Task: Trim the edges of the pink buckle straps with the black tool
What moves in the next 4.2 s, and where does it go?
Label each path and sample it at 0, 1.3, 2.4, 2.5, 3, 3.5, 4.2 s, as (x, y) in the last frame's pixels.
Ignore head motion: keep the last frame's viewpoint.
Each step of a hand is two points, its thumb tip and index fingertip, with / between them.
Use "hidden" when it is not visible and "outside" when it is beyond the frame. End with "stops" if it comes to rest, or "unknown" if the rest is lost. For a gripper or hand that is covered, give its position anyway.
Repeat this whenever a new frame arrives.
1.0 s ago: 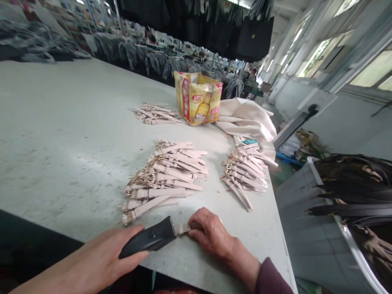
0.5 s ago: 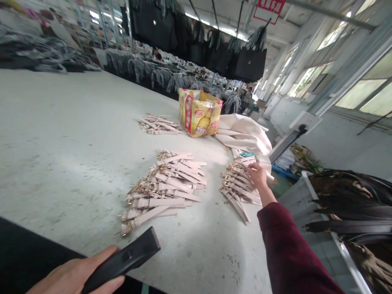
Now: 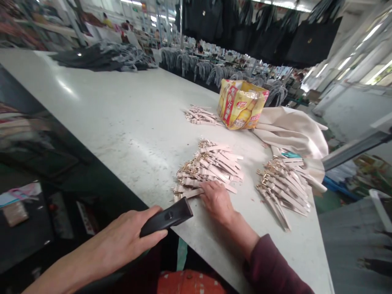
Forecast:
black electric trimmer: (168, 217) (193, 228) (203, 228) (203, 229) (207, 228) (204, 228) (209, 224)
pink buckle strap: (192, 194) (218, 228) (226, 237) (226, 237) (225, 233) (223, 233) (233, 236)
left hand: (167, 229)/(163, 228) (187, 242)/(182, 239) (200, 239)/(194, 234) (200, 239)/(196, 235) (203, 240)/(197, 240) (199, 238)/(194, 239) (206, 234)/(199, 232)
right hand: (202, 194)/(197, 188) (217, 236)/(215, 229) (229, 244)/(226, 238) (229, 245)/(226, 238) (225, 236)/(225, 244) (225, 226)/(225, 233) (233, 242)/(227, 226)

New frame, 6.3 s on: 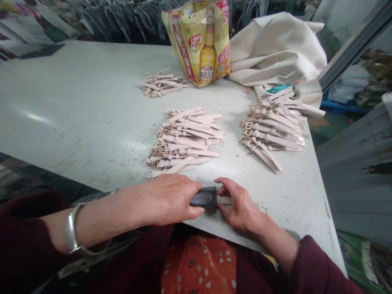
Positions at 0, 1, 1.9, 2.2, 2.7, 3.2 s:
black electric trimmer: (201, 197) (181, 186) (177, 205) (185, 212) (201, 203) (188, 198)
pink buckle strap: (224, 200) (214, 200) (210, 209) (213, 207) (225, 203) (217, 204)
left hand: (199, 209)/(192, 204) (180, 196)/(173, 197) (174, 219)/(168, 221) (181, 226)/(177, 225) (198, 213)/(190, 215) (189, 208)/(179, 211)
right hand: (223, 206)/(214, 184) (222, 206)/(213, 195) (217, 209)/(212, 215) (219, 208)/(215, 216) (224, 206)/(225, 206) (226, 209)/(224, 201)

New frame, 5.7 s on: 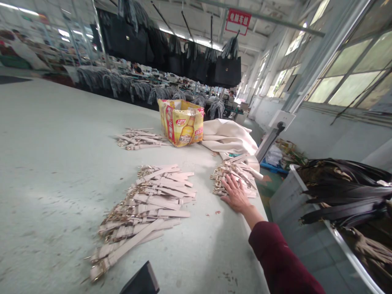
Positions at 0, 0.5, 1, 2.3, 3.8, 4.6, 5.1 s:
pink buckle strap: (127, 245) (127, 245) (127, 245) (166, 280) (170, 290) (176, 288) (180, 288)
right hand: (223, 197)/(221, 181) (228, 189)/(225, 178) (209, 203)/(202, 193) outside/(155, 282) outside/(161, 289) outside/(169, 293) outside/(172, 292)

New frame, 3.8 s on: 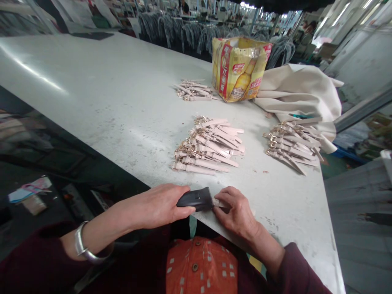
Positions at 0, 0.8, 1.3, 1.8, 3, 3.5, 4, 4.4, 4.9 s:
black electric trimmer: (194, 199) (198, 199) (199, 201) (213, 203) (191, 192) (194, 200) (192, 200) (197, 200) (196, 197)
pink buckle strap: (220, 204) (224, 205) (227, 207) (231, 207) (221, 201) (218, 202) (216, 203) (219, 201) (224, 202)
left hand: (192, 209)/(186, 211) (197, 208)/(190, 210) (197, 210)/(192, 211) (211, 214)/(205, 214) (191, 202)/(181, 202) (193, 211)/(186, 211) (190, 211)/(183, 211) (193, 211)/(187, 211) (194, 206)/(188, 207)
right hand: (216, 205)/(213, 201) (220, 208)/(218, 206) (224, 210)/(220, 206) (228, 209)/(222, 210) (231, 204)/(221, 203) (219, 204)/(216, 205) (217, 204)/(218, 208) (219, 196)/(221, 203) (226, 209)/(219, 199)

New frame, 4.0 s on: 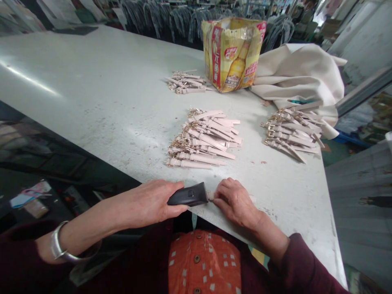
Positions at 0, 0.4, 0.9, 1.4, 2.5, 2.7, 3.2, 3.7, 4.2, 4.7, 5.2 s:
black electric trimmer: (187, 195) (192, 195) (190, 192) (190, 190) (209, 190) (208, 189) (213, 188) (211, 190) (204, 188) (181, 185) (159, 182)
pink buckle strap: (213, 197) (215, 195) (220, 195) (222, 196) (230, 197) (229, 197) (232, 197) (231, 197) (229, 197) (222, 188) (277, 148)
left hand: (185, 207)/(178, 207) (188, 206)/(182, 207) (189, 202)/(183, 203) (189, 198)/(184, 199) (207, 200)/(199, 198) (209, 197)/(200, 192) (210, 195)/(201, 191) (209, 197)/(201, 194) (202, 194)/(195, 192) unknown
right hand: (214, 198)/(216, 202) (216, 189)/(218, 196) (224, 202)/(216, 193) (223, 203)/(216, 186) (222, 203)/(218, 179) (223, 204)/(219, 177) (225, 204)/(220, 177) (225, 203)/(219, 180) (225, 204)/(219, 180) (230, 195)/(223, 176) (269, 149)/(271, 143)

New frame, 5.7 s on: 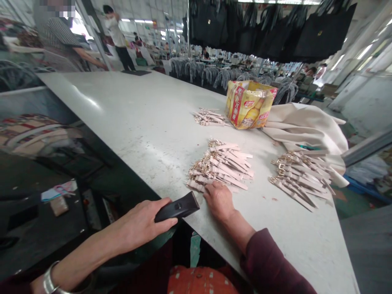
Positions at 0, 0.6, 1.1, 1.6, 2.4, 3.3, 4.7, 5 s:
black electric trimmer: (178, 209) (194, 217) (195, 216) (196, 215) (202, 218) (186, 220) (207, 216) (205, 212)
pink buckle strap: (202, 189) (226, 218) (221, 213) (218, 213) (224, 218) (209, 218) (226, 222) (226, 222)
left hand: (176, 218)/(170, 220) (192, 228)/(186, 227) (192, 227)/(186, 227) (192, 227)/(185, 227) (199, 229)/(193, 227) (180, 232)/(175, 233) (203, 225)/(199, 223) (203, 221)/(197, 221)
right hand: (205, 193)/(205, 194) (229, 228)/(224, 214) (224, 218)/(218, 219) (222, 219)/(221, 223) (227, 213)/(226, 217) (211, 226)/(200, 220) (226, 227)/(222, 225) (227, 229)/(223, 224)

